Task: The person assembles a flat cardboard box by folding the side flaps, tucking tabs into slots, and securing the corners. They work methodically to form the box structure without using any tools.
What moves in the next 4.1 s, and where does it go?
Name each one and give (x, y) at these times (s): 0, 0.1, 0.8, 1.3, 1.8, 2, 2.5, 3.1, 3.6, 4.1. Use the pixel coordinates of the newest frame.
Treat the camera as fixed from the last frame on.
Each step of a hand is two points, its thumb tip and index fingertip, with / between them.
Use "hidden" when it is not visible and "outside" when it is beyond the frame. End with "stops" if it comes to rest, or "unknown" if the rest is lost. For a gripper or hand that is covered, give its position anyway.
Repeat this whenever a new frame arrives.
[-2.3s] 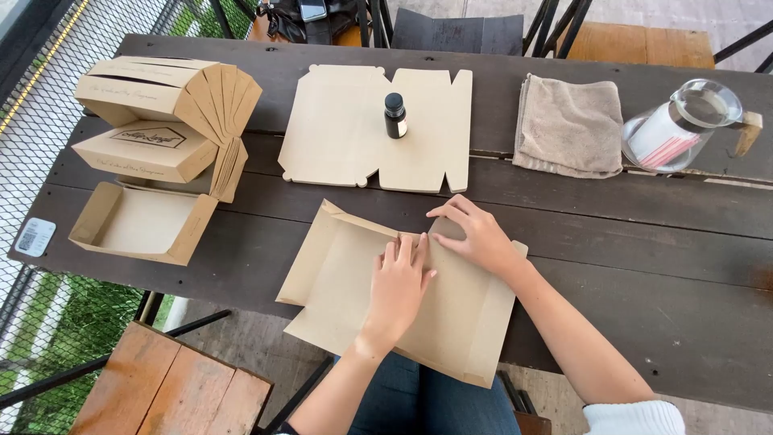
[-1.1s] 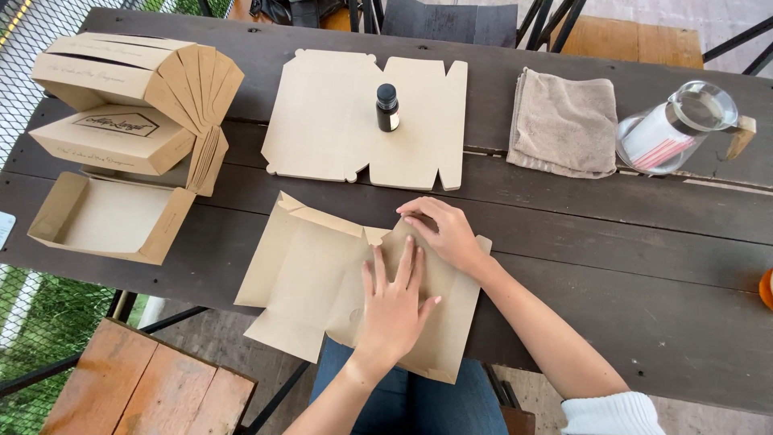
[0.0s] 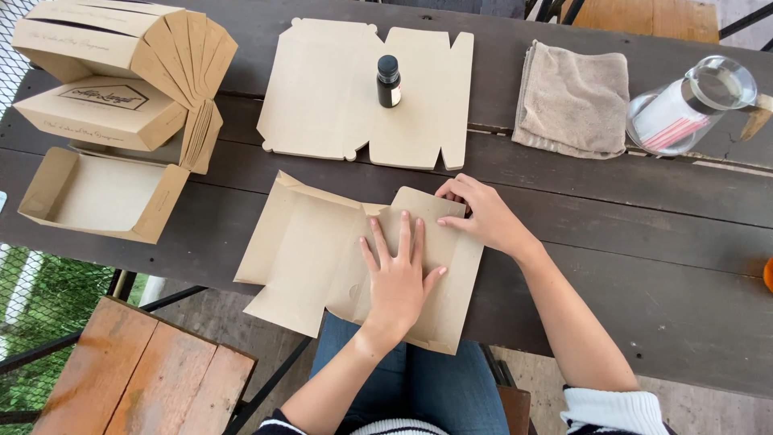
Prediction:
left hand: (444, 268)/(420, 223) (445, 268)/(421, 223) (444, 270)/(421, 223) (445, 271)/(420, 231) (408, 250)/(400, 236) (425, 255)/(417, 222) stops
right hand: (439, 222)/(438, 199) (439, 221)/(439, 200) (437, 233)/(426, 220) (422, 233)/(429, 235) (421, 236)/(430, 239) (422, 238)/(427, 240) (420, 238)/(422, 235) (419, 220)/(423, 214) (419, 219)/(424, 210) (422, 220)/(422, 199)

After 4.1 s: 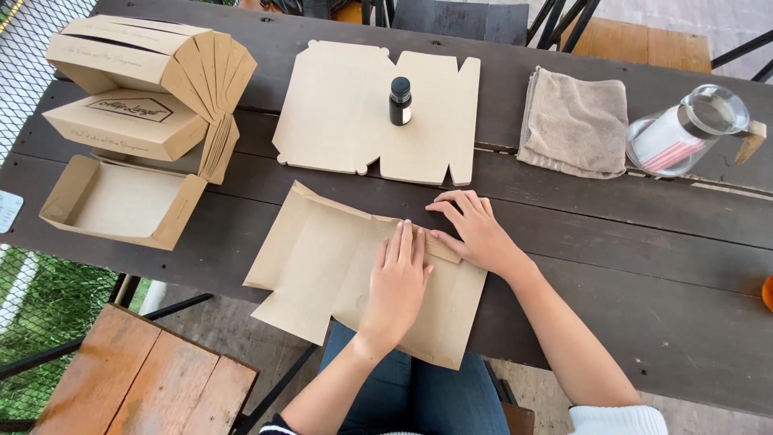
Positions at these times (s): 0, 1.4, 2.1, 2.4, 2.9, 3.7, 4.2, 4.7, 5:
left hand: (430, 266)/(423, 234) (446, 268)/(434, 232) (443, 267)/(442, 236) (439, 273)/(447, 250) stops

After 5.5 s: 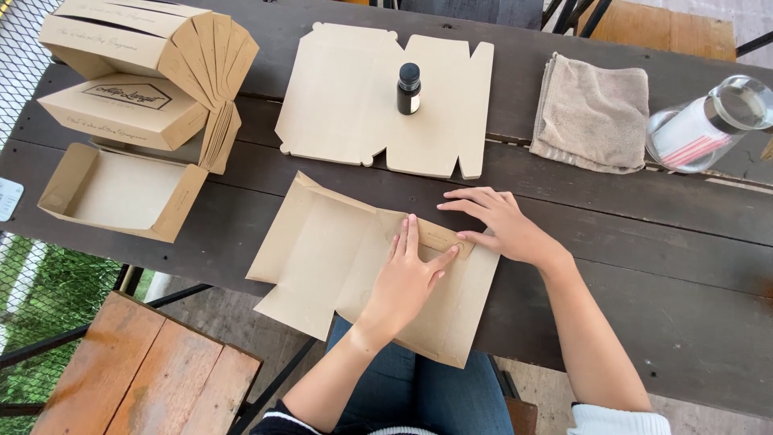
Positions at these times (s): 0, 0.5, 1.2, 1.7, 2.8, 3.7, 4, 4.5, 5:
partly folded brown cardboard box blank: (371, 268) (370, 268) (369, 268) (370, 268) (379, 274) (382, 275) (386, 268) (400, 244) (402, 240)
left hand: (443, 270)/(458, 250) (443, 273)/(456, 250) (442, 272)/(455, 252) (443, 271)/(454, 253) (456, 276)/(464, 253) (439, 228)/(445, 216) (433, 248)/(431, 220) (447, 192)/(452, 187) (444, 183)/(439, 171)
right hand: (453, 235)/(441, 211) (441, 231)/(438, 211) (426, 223)/(429, 200) (418, 217)/(425, 196) (448, 228)/(446, 202) (459, 253)/(465, 231) (455, 255)/(463, 230) (478, 209)/(476, 197) (481, 195)/(461, 203)

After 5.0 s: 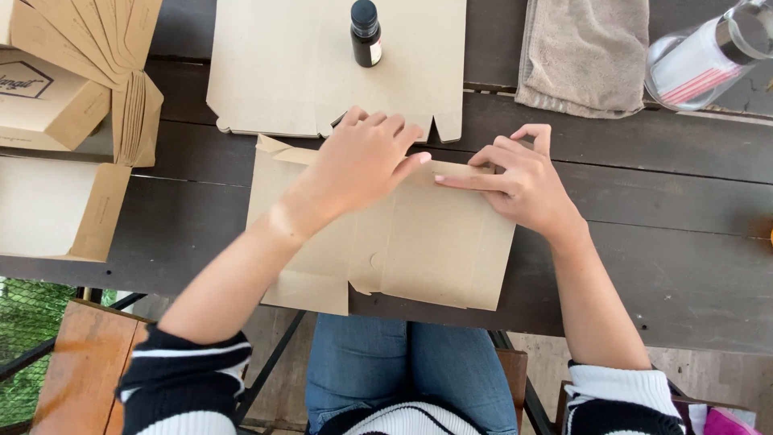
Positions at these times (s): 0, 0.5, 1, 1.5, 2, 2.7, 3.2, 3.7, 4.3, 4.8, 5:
partly folded brown cardboard box blank: (379, 230) (389, 238) (391, 222) (395, 220) (398, 221) (397, 220) (395, 216) (390, 208) (387, 186) (334, 196) (332, 194)
left hand: (421, 157)/(414, 141) (418, 171)/(420, 176) (418, 154)/(409, 162) (456, 156)/(453, 165) (441, 162)/(438, 172) (416, 162)/(418, 171) (399, 151)/(388, 177) (403, 165)/(401, 158) (460, 172)/(465, 137) (453, 154)/(462, 125) (441, 163)/(447, 142)
right hand: (466, 168)/(443, 181) (461, 191)/(456, 170) (489, 153)/(489, 148) (493, 161)/(496, 159) (490, 162)/(492, 166) (493, 158)/(492, 161) (499, 153)/(498, 154) (523, 136)/(508, 134) (510, 129)/(505, 110) (464, 151)/(464, 131) (463, 150)/(463, 131)

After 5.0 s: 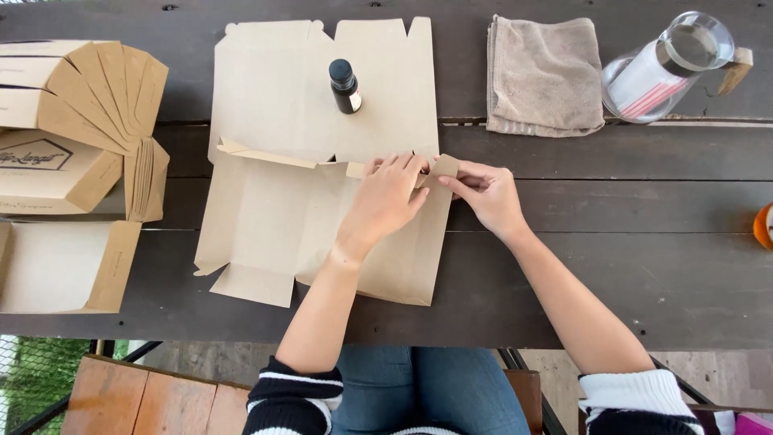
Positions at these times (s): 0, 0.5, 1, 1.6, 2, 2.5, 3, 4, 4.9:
left hand: (423, 192)/(426, 172) (412, 184)/(414, 186) (412, 184)/(417, 186) (422, 185)/(426, 188) (421, 188)/(423, 192) (422, 191)/(423, 193) (423, 189)/(426, 191) (427, 182)/(436, 185) (420, 153)/(430, 152)
right hand: (439, 179)/(438, 161) (440, 187)/(431, 175) (429, 199)/(427, 190) (441, 183)/(438, 183) (441, 187)/(439, 203) (439, 188)/(436, 202) (438, 181)/(438, 198) (443, 180)/(440, 198) (454, 188)/(437, 164)

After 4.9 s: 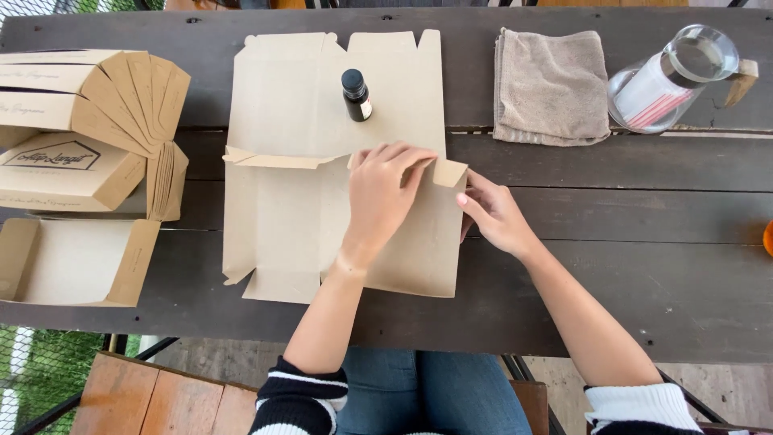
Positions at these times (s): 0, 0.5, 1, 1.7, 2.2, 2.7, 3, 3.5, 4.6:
partly folded brown cardboard box blank: (342, 226) (383, 218) (430, 238) (418, 255) (412, 254) (415, 244) (416, 249) (414, 254) (413, 196)
left hand: (424, 160)/(434, 158) (368, 106)/(380, 102) (353, 152)/(357, 127) (373, 162)/(355, 155) (344, 150)/(347, 161) (355, 155)/(350, 145) (346, 152)/(353, 157) (337, 147)/(343, 157) (299, 141)/(305, 167)
right hand: (457, 194)/(442, 171) (532, 207)/(471, 164) (490, 172)/(504, 120) (470, 181)/(473, 143) (462, 190)/(467, 153) (492, 164)/(481, 133) (474, 172)/(480, 142) (513, 158)/(496, 162) (474, 184)/(466, 149)

